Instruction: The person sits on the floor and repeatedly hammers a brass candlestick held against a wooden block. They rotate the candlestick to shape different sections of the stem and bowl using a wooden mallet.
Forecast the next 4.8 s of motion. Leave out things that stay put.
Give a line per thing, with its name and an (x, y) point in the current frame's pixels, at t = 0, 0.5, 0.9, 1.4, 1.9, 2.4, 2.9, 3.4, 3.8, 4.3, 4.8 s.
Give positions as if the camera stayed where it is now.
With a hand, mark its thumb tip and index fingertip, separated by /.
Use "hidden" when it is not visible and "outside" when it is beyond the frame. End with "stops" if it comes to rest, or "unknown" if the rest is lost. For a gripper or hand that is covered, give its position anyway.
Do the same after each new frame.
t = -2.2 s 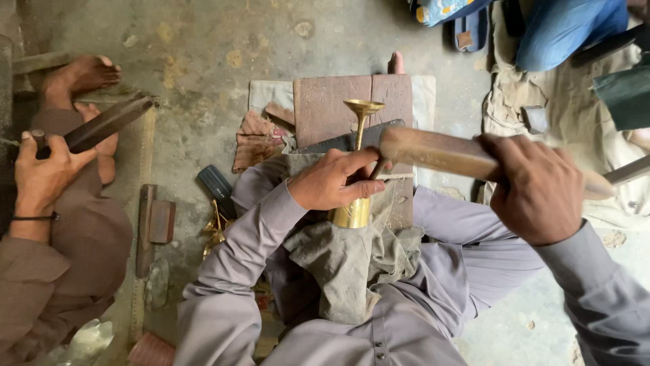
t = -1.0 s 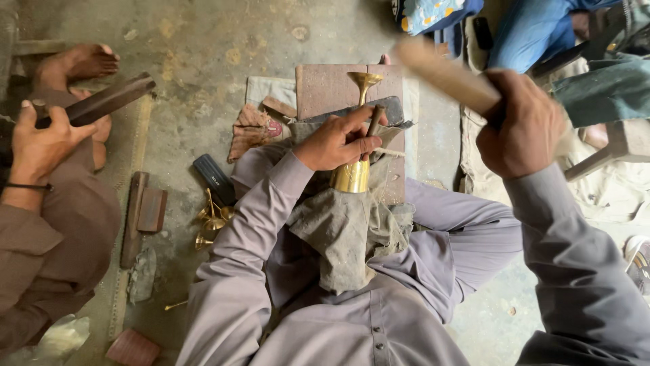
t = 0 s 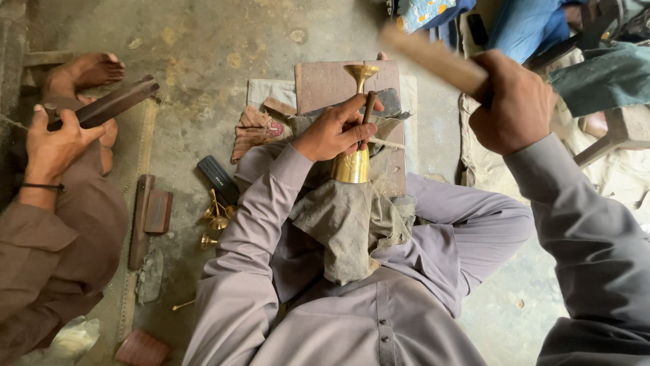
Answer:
wooden mallet stick: (462, 75) (476, 113) (491, 130) (484, 112) (499, 87) (505, 95) (458, 141) (448, 167) (488, 143) (487, 102) (473, 111)
small engraving chisel: (367, 113) (365, 115) (362, 130) (367, 132) (370, 129) (370, 131) (276, 227) (266, 189) (355, 144) (370, 139) (368, 138)
goblet-shaped brass candlestick: (355, 129) (355, 127) (358, 120) (361, 122) (364, 121) (364, 123) (364, 118) (364, 118) (361, 125) (367, 123) (366, 123)
left hand: (375, 129)/(380, 109) (374, 127)/(379, 105) (373, 144)/(366, 130) (377, 147)/(374, 131) (377, 145)/(375, 128) (376, 147)/(375, 129) (317, 224)/(312, 207) (292, 197)/(275, 177) (363, 155)/(363, 133) (378, 152)/(379, 132) (379, 150)/(380, 130)
right hand: (481, 97)/(474, 76) (484, 114)/(474, 93) (496, 137)/(493, 115) (482, 126)/(477, 98) (480, 118)/(479, 94) (477, 113)/(481, 92) (459, 139)/(460, 129) (454, 165)/(451, 160) (481, 151)/(498, 137) (448, 137)/(472, 115) (460, 126)/(472, 115)

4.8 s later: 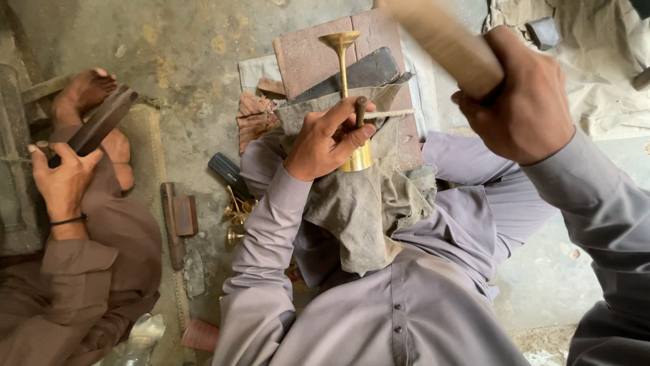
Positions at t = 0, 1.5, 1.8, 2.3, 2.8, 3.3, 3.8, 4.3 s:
wooden mallet stick: (475, 66) (481, 68) (475, 54) (493, 46) (475, 49) (475, 83) (476, 96) (468, 100)
left hand: (373, 128)/(372, 105) (360, 122)/(360, 107) (361, 125)/(362, 109) (361, 127)/(362, 110) (359, 129)/(360, 110) (360, 130)/(359, 117) stops
right hand: (461, 86)/(475, 72) (484, 74)/(463, 35) (494, 78)/(468, 29) (499, 73)/(487, 16) (476, 72)/(466, 14) (479, 79)/(469, 36) (488, 99)/(474, 54) (471, 102)/(473, 65)

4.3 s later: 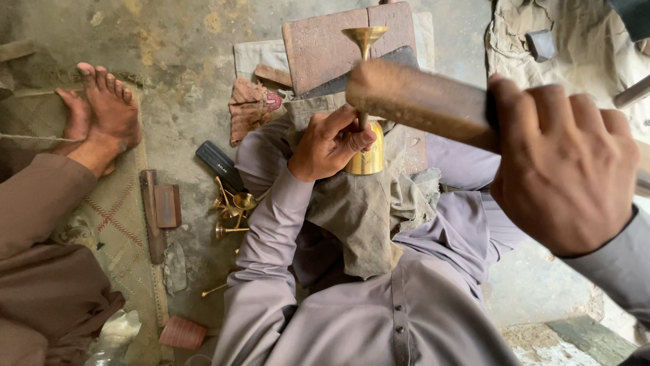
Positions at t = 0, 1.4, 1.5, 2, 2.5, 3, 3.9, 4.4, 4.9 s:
wooden mallet stick: (498, 120) (459, 39) (449, 18) (476, 13) (461, 28) (471, 26) (480, 57) (498, 35) (491, 11)
small engraving chisel: (363, 122) (343, 107) (343, 106) (343, 110) (345, 109) (347, 108) (346, 115) (351, 94) (362, 88)
goblet-shaped brass candlestick: (366, 120) (355, 107) stops
left hand: (370, 138)/(372, 120) (360, 123)/(341, 99) (360, 124)/(341, 101) (358, 125)/(341, 104) (361, 127)/(341, 106) (360, 126)/(342, 106) (362, 127)/(341, 106) (367, 114)/(348, 87) (373, 111)/(356, 78)
right hand: (501, 123)/(508, 85) (475, 38)/(460, 23) (467, 30)/(454, 16) (471, 36)/outside (478, 37)/(469, 21) (485, 39)/(475, 20) (495, 51)/(486, 36) (544, 51)/(526, 21) (516, 34)/(495, 9)

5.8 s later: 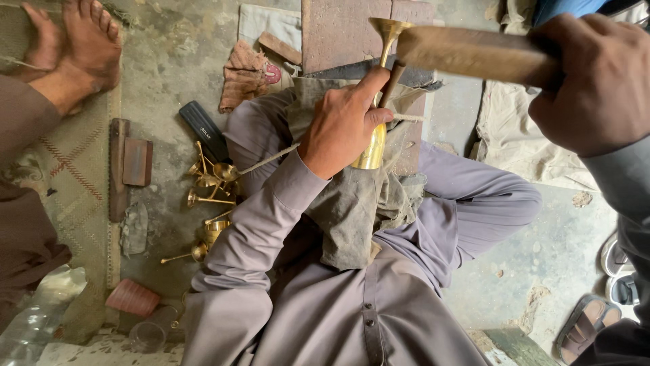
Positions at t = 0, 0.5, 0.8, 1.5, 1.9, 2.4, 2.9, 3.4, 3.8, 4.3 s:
wooden mallet stick: (528, 61) (553, 36) (529, 70) (528, 67) (540, 35) (558, 35) (551, 42) (559, 58) (532, 71) (523, 64)
left hand: (394, 111)/(385, 80) (392, 114)/(384, 80) (393, 115)/(385, 81) (393, 116)/(384, 83) (391, 117)/(382, 83) (391, 116)/(382, 82) (392, 118)/(382, 87) (396, 124)/(390, 89) (394, 124)/(387, 93) (393, 124)/(376, 98)
right hand: (553, 69)/(545, 44) (566, 65)/(552, 39) (550, 79)/(550, 44) (560, 76)/(551, 39) (560, 67)/(552, 41) (568, 66)/(549, 30) (560, 76)/(550, 54) (578, 85)/(571, 53) (566, 84)/(555, 65) (548, 77)/(547, 41)

